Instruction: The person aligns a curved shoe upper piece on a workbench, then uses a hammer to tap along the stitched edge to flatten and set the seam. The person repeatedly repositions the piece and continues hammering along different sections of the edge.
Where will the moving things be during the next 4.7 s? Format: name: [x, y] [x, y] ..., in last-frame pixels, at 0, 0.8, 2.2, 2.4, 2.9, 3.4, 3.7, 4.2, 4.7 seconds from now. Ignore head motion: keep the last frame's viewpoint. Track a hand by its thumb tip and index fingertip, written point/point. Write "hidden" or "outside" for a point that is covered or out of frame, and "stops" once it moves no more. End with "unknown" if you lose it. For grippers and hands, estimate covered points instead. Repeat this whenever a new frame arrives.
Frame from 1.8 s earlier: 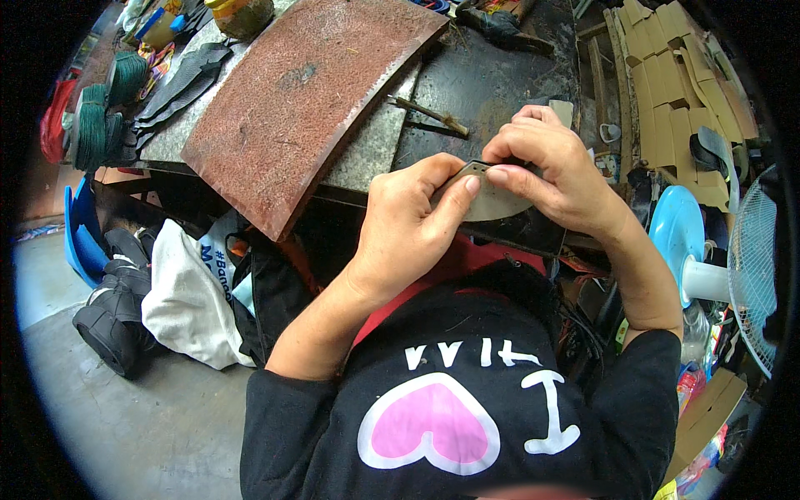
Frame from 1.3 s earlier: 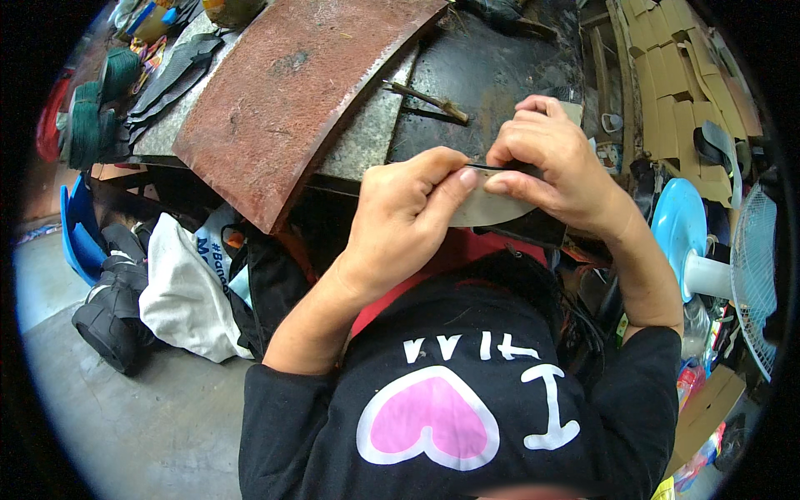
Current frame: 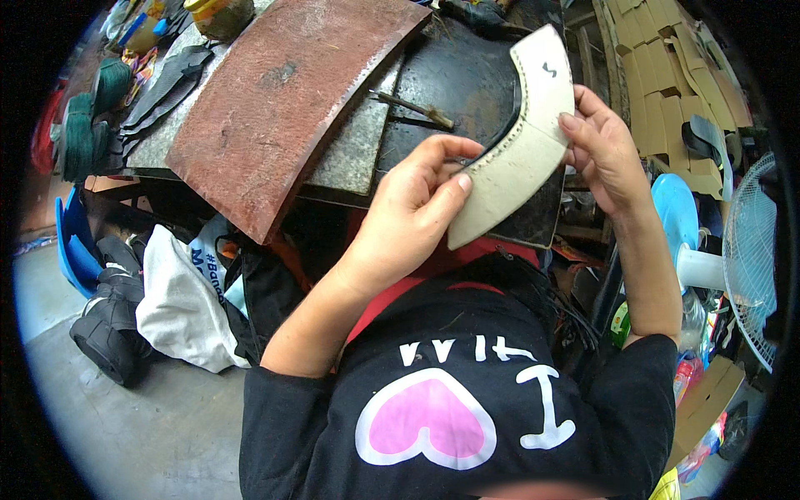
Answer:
curved cream shoe upper pattern piece: [531, 144] [511, 129] [534, 131] [536, 130] [529, 116] [513, 118] [516, 118] [538, 113] [523, 126]
black curved leather piece: [508, 125] hidden [487, 129] [490, 128] [490, 102] [481, 111] [488, 96] [495, 100] [489, 105]
left hand: [468, 178]/[475, 153] [468, 231]/[455, 188] [465, 245]/[460, 204] [452, 234]/[457, 205] [438, 232]/[447, 208] stops
right hand: [557, 107]/[541, 95] [529, 94]/[541, 47] [531, 132]/[518, 106] [533, 123]/[522, 99] [521, 126]/[514, 102] [505, 128]/[497, 102] [508, 130]/[497, 100] [539, 105]/[530, 86] [512, 139]/[514, 108]

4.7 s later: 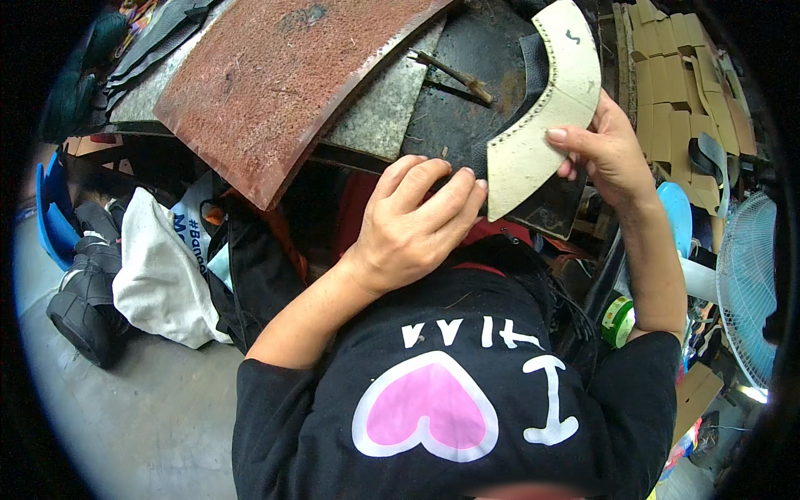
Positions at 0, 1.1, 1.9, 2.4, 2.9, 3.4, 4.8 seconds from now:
curved cream shoe upper pattern piece: [558, 115] [551, 111] [558, 106] [550, 105] [547, 100] [545, 89] [545, 77]
black curved leather piece: [530, 87] [527, 65] [532, 61] [526, 56] [523, 55] hidden hidden
left hand: [462, 213]/[475, 190] [471, 226]/[479, 193] [495, 215]/[498, 156] [502, 206]/[509, 152] [510, 178]/[524, 140] [513, 183]/[537, 130] [530, 154]/[540, 123]
right hand: [548, 126]/[548, 95] [527, 133]/[534, 103] [548, 115]/[543, 103] [539, 115]/[538, 104] [535, 118]/[538, 103] [549, 73]/[552, 69] [554, 38]/[551, 35]

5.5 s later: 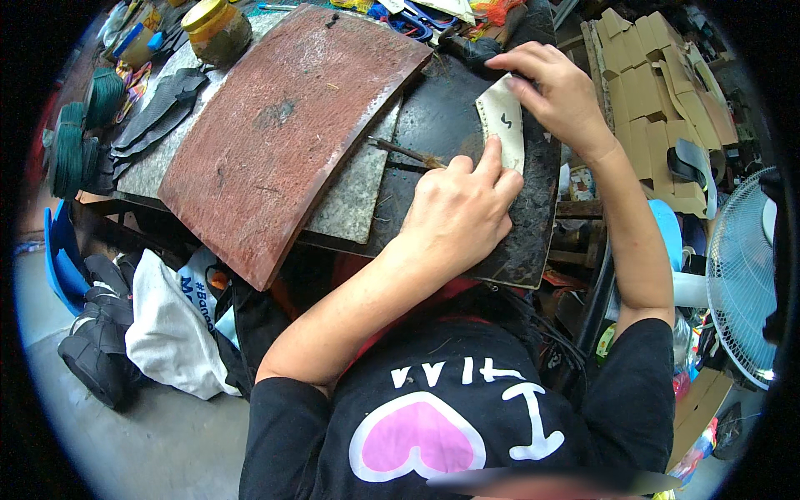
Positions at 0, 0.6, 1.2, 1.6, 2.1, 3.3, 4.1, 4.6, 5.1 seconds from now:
curved cream shoe upper pattern piece: [505, 127] [507, 128] [509, 131] [507, 130] [504, 131] [502, 133] [491, 187] [490, 189] [499, 164]
left hand: [496, 214]/[501, 182] [498, 212]/[504, 180] [498, 209]/[503, 177] [496, 205]/[502, 157] [498, 203]/[501, 158] [494, 205]/[500, 155] [441, 282]/[445, 252] [439, 280]/[450, 256] [492, 241]/[504, 202]
right hand: [509, 80]/[498, 64] [493, 70]/[495, 60] [500, 91]/[494, 82] [491, 89]/[486, 79] [489, 97]/[489, 85] [501, 83]/[491, 73] [499, 115]/[480, 96] stops

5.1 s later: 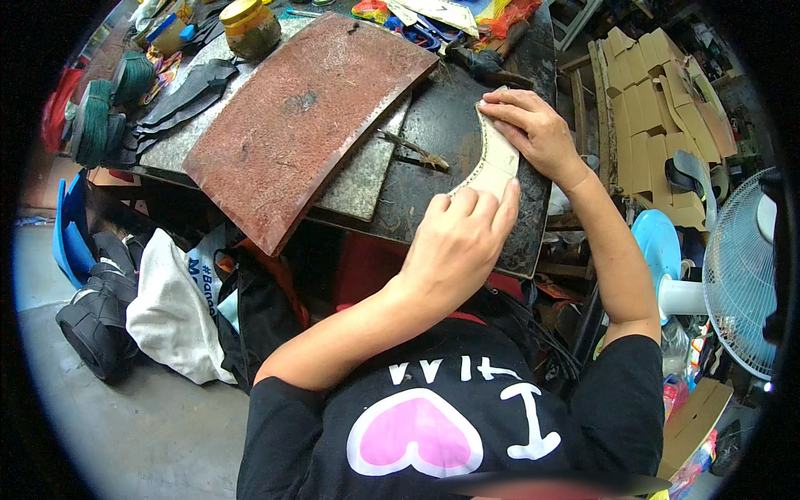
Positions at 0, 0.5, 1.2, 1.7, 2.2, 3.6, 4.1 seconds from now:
curved cream shoe upper pattern piece: [496, 162] [501, 138] [501, 138] [502, 150] [494, 172] [493, 181] [493, 174]
cobbler's hammer: [490, 60] [490, 60] [577, 49] [529, 132] [551, 151] [533, 111] [584, 108]
left hand: [489, 231]/[500, 195] [491, 207]/[489, 165] [491, 206]/[492, 167] [490, 203]/[495, 172] [464, 243]/[474, 219] [452, 260]/[461, 239] [446, 269]/[459, 239]
right hand: [497, 121]/[484, 106] [517, 52]/[500, 31] [581, 70]/[570, 53] [551, 145]/[549, 128] [547, 176]/[548, 168] [544, 132]/[543, 109] [494, 106]/[494, 86]

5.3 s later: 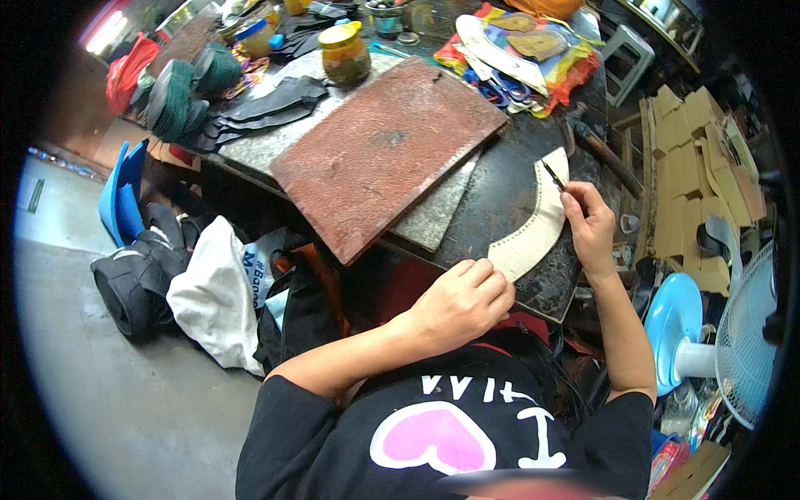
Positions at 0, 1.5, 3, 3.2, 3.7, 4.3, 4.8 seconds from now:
curved cream shoe upper pattern piece: [540, 225] [535, 236] [462, 108] [464, 107] [461, 124] [453, 124] [452, 122]
thin metal punch tool: [555, 177] [454, 277] [414, 26] [414, 29] [405, 34] [409, 38] [422, 29]
reddish-brown cutting board: [385, 150] [385, 150] [385, 150] [385, 150] [390, 195] stops
left hand: [495, 309]/[508, 287] [470, 297]/[459, 296] [402, 44]/[400, 35] [402, 49]/[399, 39] [391, 59]/[389, 50] [390, 57]/[390, 51] [417, 61]/[402, 49]
right hand: [564, 194]/[563, 189] [561, 170]/[545, 152] [507, 119]/[512, 117] [507, 118]/[510, 116] [508, 132]/[512, 127] [496, 132]/[507, 122] [498, 137]/[507, 132]

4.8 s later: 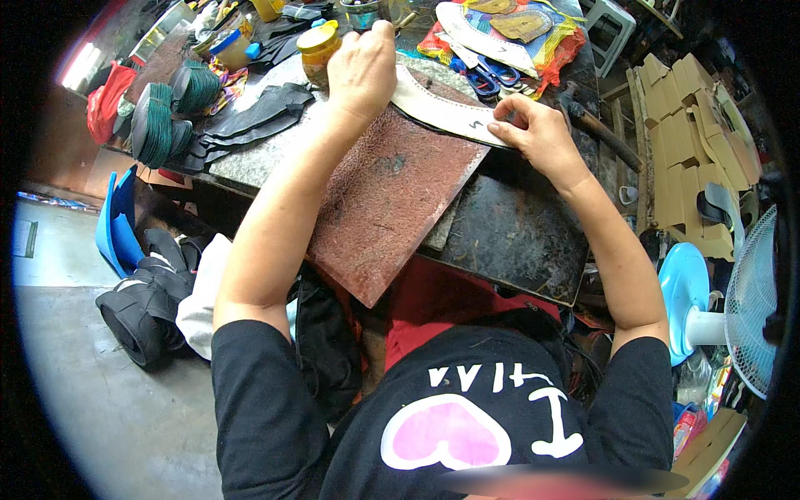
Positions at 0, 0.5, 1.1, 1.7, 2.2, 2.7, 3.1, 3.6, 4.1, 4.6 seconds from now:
curved cream shoe upper pattern piece: [444, 114] [458, 120] stops
cobbler's hammer: [598, 129] [598, 129] [598, 129] [581, 113] [490, 90] [460, 140] [466, 162] stops
thin metal punch tool: [402, 22] [405, 46] stops
left hand: [401, 55]/[383, 45] [432, 100]/[394, 72] [432, 100]/[393, 77] [418, 91]/[391, 74] stops
right hand: [491, 125]/[500, 118] [525, 116]/[514, 100] [494, 97]/[478, 75] [585, 128]/[592, 110] [513, 112]/[511, 91] [480, 154]/[467, 122] [440, 51]/[441, 44] [390, 37]/[392, 20] [396, 37]/[387, 29] [433, 41]/[422, 32]

